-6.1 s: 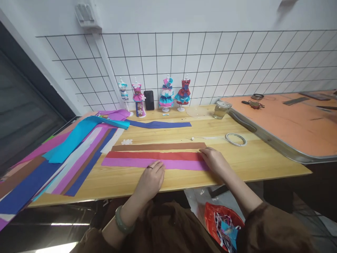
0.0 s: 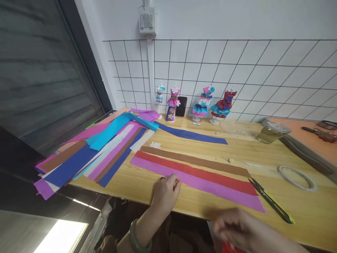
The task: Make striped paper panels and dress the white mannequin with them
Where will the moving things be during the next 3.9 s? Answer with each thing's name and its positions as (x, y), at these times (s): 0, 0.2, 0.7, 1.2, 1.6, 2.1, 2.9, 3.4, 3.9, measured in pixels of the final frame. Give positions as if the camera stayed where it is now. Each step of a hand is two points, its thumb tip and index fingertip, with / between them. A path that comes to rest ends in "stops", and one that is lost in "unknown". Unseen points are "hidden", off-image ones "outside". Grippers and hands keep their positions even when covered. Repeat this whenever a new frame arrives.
left hand: (178, 182)/(179, 185) (178, 183)/(179, 186) (179, 184)/(181, 188) (178, 184)/(181, 188) (178, 185)/(181, 190) (167, 161)/(168, 165) (157, 144)/(158, 147) (175, 161)/(176, 153) (160, 148)/(161, 150)
right hand: (213, 222)/(211, 225) (197, 166)/(194, 167) (205, 132)/(206, 133) (219, 131)/(220, 133) (217, 134)/(215, 133) (223, 133)/(221, 130) (218, 133)/(217, 128) stops

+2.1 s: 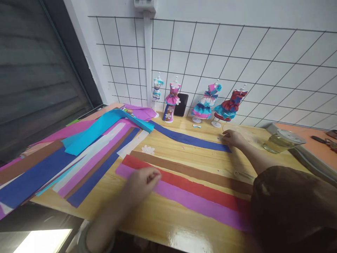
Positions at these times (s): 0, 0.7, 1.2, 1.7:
left hand: (160, 176)/(161, 180) (150, 151)/(151, 154) (171, 174)/(172, 163) (153, 155)/(155, 157)

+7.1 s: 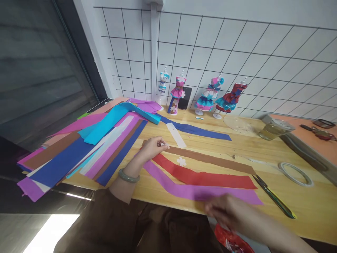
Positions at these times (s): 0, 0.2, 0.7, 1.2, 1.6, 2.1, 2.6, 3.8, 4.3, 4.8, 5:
white paper flower: (162, 144) (162, 144) (166, 146) (173, 151) (176, 150) (176, 152) (172, 148) (67, 142) (74, 144) (81, 146) (81, 146)
white paper flower: (181, 161) (181, 161) (183, 162) (175, 153) (177, 150) (177, 153) (173, 148) (68, 142) (74, 144) (81, 146) (81, 146)
left hand: (169, 147)/(166, 147) (169, 147)/(165, 147) (170, 147)/(168, 148) (177, 153)/(178, 154) (179, 154)/(182, 151) (179, 155)/(179, 151) (174, 149)/(171, 149) (77, 144)/(72, 146) (89, 145)/(85, 144) (83, 143)/(77, 140) (83, 144)/(82, 138)
right hand: (206, 199)/(210, 210) (191, 164)/(193, 170) (186, 159)/(187, 164) (179, 153)/(179, 155) (180, 152)/(179, 152) (179, 152)/(180, 146) (182, 151)/(181, 146) (182, 158)/(179, 156) (182, 158)/(178, 157) stops

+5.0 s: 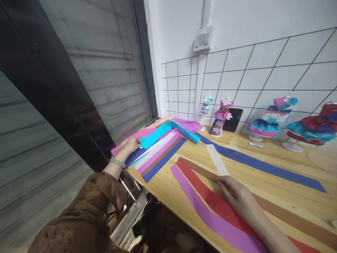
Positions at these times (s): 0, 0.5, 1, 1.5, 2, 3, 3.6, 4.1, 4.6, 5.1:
striped paper panel: (160, 154) (160, 154) (160, 154) (160, 154) (160, 154) (160, 154) (160, 154) (162, 161) (161, 162) (168, 167)
turquoise paper strip: (161, 129) (164, 127) (163, 126) (164, 127) (158, 144) (155, 139) (167, 141) stops
left hand: (140, 147)/(140, 143) (144, 141)/(146, 141) (140, 133)/(141, 131) (129, 129)/(131, 129) (128, 145)/(123, 150) (167, 136)/(166, 138) (166, 156)/(159, 148) (162, 160)/(156, 159) (160, 149)/(156, 150) (176, 155)/(172, 154)
right hand: (220, 185)/(216, 184) (220, 185)/(215, 184) (220, 185)/(215, 184) (220, 186)/(215, 186) (216, 187)/(211, 187) (217, 186)/(213, 187) (220, 185)/(215, 188) (217, 185)/(213, 183) (215, 201)/(208, 190) (219, 185)/(212, 181)

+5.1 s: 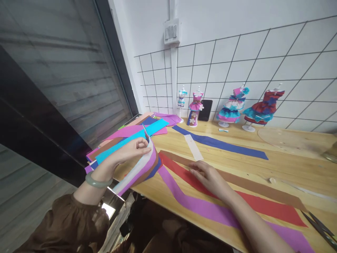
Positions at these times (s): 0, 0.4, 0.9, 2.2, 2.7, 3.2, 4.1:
striped paper panel: (143, 163) (147, 156) (135, 157) (147, 153) (193, 155) (187, 154) (189, 165)
left hand: (151, 150)/(149, 149) (149, 157)/(147, 159) (136, 147)/(137, 146) (142, 133)/(146, 130) (181, 135)/(184, 133) (180, 141)/(182, 137) (183, 145)/(187, 143)
right hand: (193, 170)/(188, 167) (192, 170)/(189, 171) (192, 171)/(189, 172) (192, 168)/(188, 163) (208, 160)/(201, 155) (206, 156)/(200, 153) (209, 154)/(209, 150)

